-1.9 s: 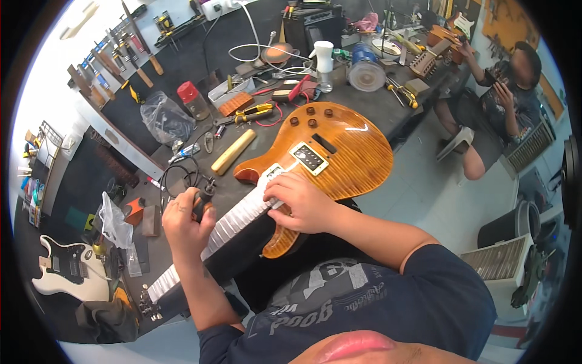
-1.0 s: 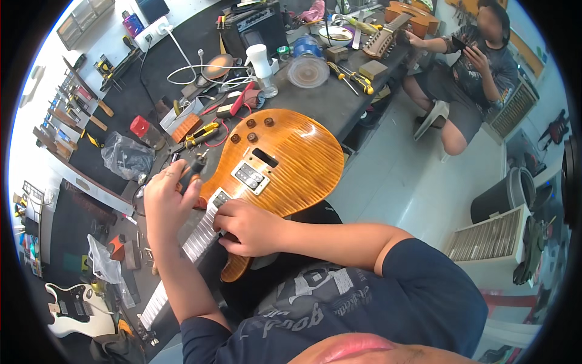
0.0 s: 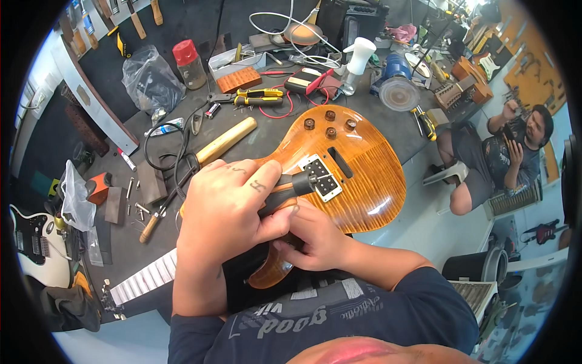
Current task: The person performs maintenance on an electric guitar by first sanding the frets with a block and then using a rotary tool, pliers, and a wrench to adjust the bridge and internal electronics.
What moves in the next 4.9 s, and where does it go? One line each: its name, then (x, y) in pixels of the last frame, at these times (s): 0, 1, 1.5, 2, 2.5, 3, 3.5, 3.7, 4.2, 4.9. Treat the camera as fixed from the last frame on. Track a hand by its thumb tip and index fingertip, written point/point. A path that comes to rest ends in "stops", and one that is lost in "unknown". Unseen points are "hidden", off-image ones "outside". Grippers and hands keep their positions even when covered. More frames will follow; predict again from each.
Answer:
black and orange rotary tool: (277, 194) (275, 192) (273, 192) (273, 191) (278, 182) (284, 178) (213, 217) (217, 217) (223, 213) (232, 200)
green polishing compound block: hidden hidden hidden hidden hidden (276, 48) (223, 123) stops
left hand: (279, 209)/(271, 170) (284, 210)/(264, 170) (279, 209)/(264, 172) (278, 208)/(263, 170) (281, 200)/(268, 165) (282, 191)/(266, 173) (284, 203)/(267, 195) (290, 209)/(270, 203) (291, 209)/(272, 208) (296, 207)/(284, 200)
right hand: (281, 242)/(278, 229) (377, 58)/(377, 55) (369, 73)/(368, 72) (369, 73)/(367, 71) (388, 36)/(388, 33) (296, 40)/(288, 28) (233, 120)/(233, 108) (239, 119)/(239, 108) (211, 96)/(210, 88) (349, 105)/(348, 102)

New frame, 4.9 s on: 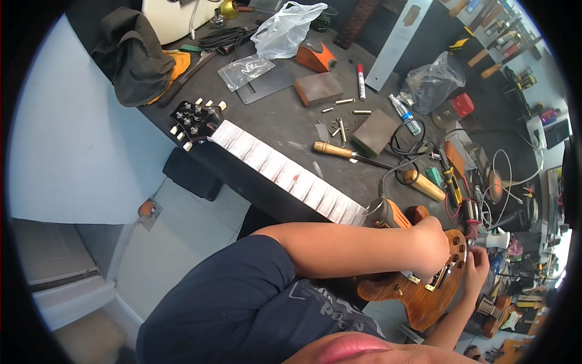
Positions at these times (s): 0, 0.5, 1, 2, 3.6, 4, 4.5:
black and orange rotary tool: (391, 217) (373, 206) (375, 206) (423, 256) stops
left hand: (419, 272)/(416, 259) (415, 268)/(410, 251) (418, 268)/(413, 250) (420, 264)/(418, 245) (419, 254)/(417, 237) stops
right hand: (467, 251)/(469, 249) (462, 287)/(463, 283) (458, 293)/(459, 285) (454, 292)/(457, 289) stops

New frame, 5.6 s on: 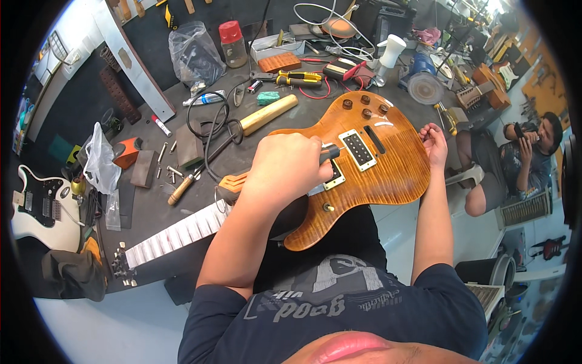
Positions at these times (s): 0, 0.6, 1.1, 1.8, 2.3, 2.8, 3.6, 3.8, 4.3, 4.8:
black and orange rotary tool: (238, 185) (237, 185) (238, 195) stops
left hand: (321, 163)/(305, 156) (321, 163)/(306, 158) (323, 170)/(307, 161) stops
right hand: (431, 126)/(429, 122) (422, 113)/(420, 109) (304, 50)/(300, 48) (287, 57)/(287, 57) (285, 54)/(283, 51) (283, 55)/(283, 54) (289, 56)/(286, 54) (293, 46)/(291, 39) (283, 28)/(284, 23) (287, 27)/(291, 26)

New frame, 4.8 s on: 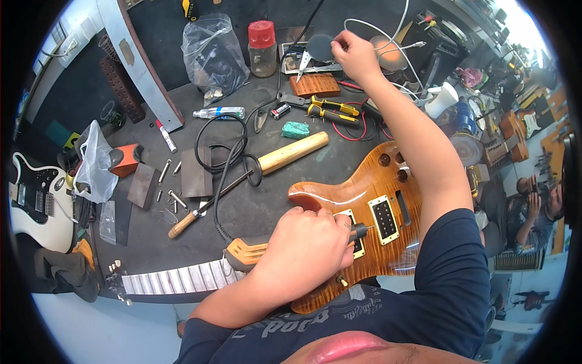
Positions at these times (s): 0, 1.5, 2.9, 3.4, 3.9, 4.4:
black and orange rotary tool: (248, 252) (321, 222) (379, 185) (376, 178) stops
gray sanding disc: (321, 48) (292, 75) stops
left hand: (345, 244)/(329, 229) (323, 227)/(320, 207) (380, 196)/(373, 180) (374, 189)/(371, 168) stops
right hand: (333, 41)/(337, 40) (491, 89)/(484, 86) (481, 55)/(474, 56) (447, 55)/(445, 59) (462, 61)/(457, 65) (467, 60)/(463, 66)

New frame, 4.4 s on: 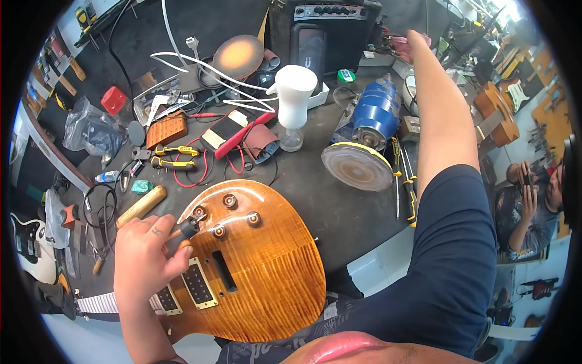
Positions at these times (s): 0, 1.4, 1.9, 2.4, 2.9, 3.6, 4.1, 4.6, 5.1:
black and orange rotary tool: (179, 237) (186, 228) (192, 244) (189, 244) (197, 246) (247, 237) (263, 235) (268, 234) (272, 234)
pink cloth: (405, 41) (440, 45) (428, 40) (426, 63) stops
left hand: (185, 251)/(170, 231) (191, 243)/(176, 221) (199, 258)/(184, 233) (199, 260)/(182, 234) (202, 262)/(187, 233) (247, 254)/(242, 226) (265, 248)/(255, 232) (266, 245)/(254, 232) (274, 243)/(260, 229)
right hand: (405, 25)/(405, 35) (428, 30)/(427, 34) (449, 22)/(444, 27) (443, 17)/(445, 24) outside (336, 206)/(379, 153) (336, 205)/(384, 167) (391, 111)/(385, 111) (381, 61)/(370, 68)

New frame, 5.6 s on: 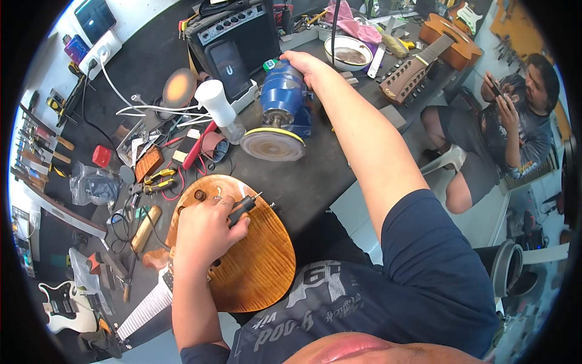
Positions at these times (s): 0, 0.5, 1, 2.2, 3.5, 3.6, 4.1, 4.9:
black and orange rotary tool: (239, 211) (236, 212) (238, 210) (240, 206) (122, 240) (122, 238) (111, 233) (118, 251)
small metal wrench: hidden hidden hidden hidden (142, 169) (145, 172) (108, 201) (108, 229)
left hand: (242, 218)/(227, 211) (239, 219)/(225, 211) (242, 217)/(225, 212) (244, 215)/(228, 211) (129, 243)/(123, 242) (127, 243)/(122, 242) (114, 233)/(113, 230) (112, 239)/(111, 230)
right hand: (278, 53)/(276, 59) (298, 64)/(305, 65) (297, 68)/(303, 72) (313, 38)/(320, 37) (165, 184)/(166, 173) (165, 190)/(166, 179) (113, 208)/(121, 204) (113, 231)/(117, 223)

